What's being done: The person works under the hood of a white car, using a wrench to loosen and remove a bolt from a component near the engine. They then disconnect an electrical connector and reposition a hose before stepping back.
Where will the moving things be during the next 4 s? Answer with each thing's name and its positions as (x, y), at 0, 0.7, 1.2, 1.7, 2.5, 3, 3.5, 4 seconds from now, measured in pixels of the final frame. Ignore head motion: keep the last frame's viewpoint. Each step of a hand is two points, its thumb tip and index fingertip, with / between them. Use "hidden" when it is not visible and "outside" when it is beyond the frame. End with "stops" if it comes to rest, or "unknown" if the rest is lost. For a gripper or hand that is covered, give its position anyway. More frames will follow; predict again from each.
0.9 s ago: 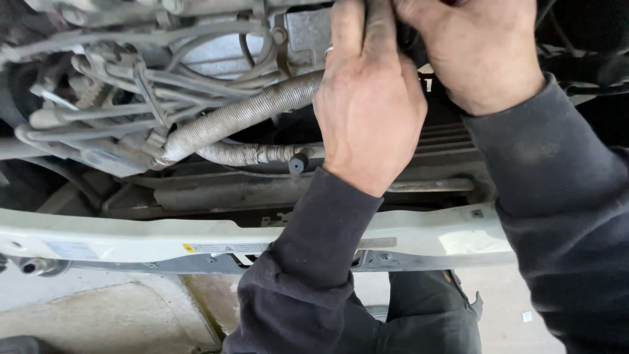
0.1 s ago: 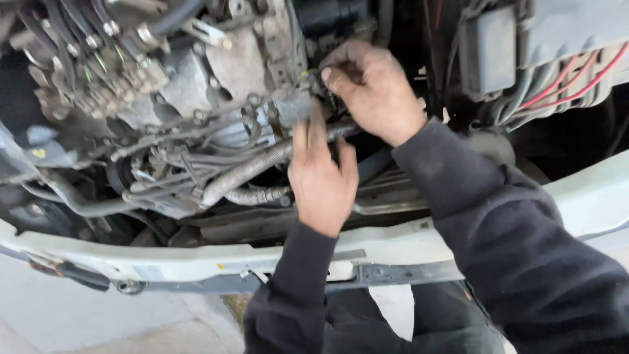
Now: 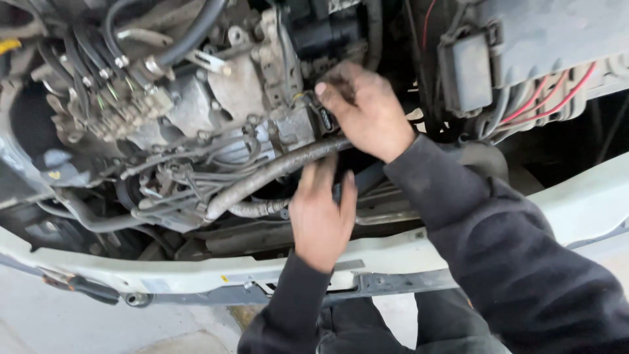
left hand: (349, 176)/(332, 149) (331, 250)/(316, 228) (328, 254)/(318, 233) (326, 258)/(317, 236) (339, 242)/(327, 224) unknown
right hand: (320, 88)/(325, 85) (327, 66)/(349, 36) (370, 4)/outside outside (311, 15)/outside (423, 195)/(444, 159) (413, 201)/(446, 167) (420, 196)/(454, 168)

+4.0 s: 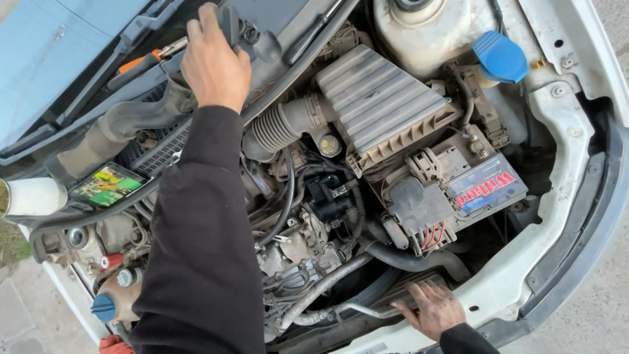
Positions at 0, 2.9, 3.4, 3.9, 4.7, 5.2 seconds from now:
small black plastic engine part: (230, 26) outside outside outside outside outside
left hand: (242, 50)/(211, 11) outside outside outside outside outside

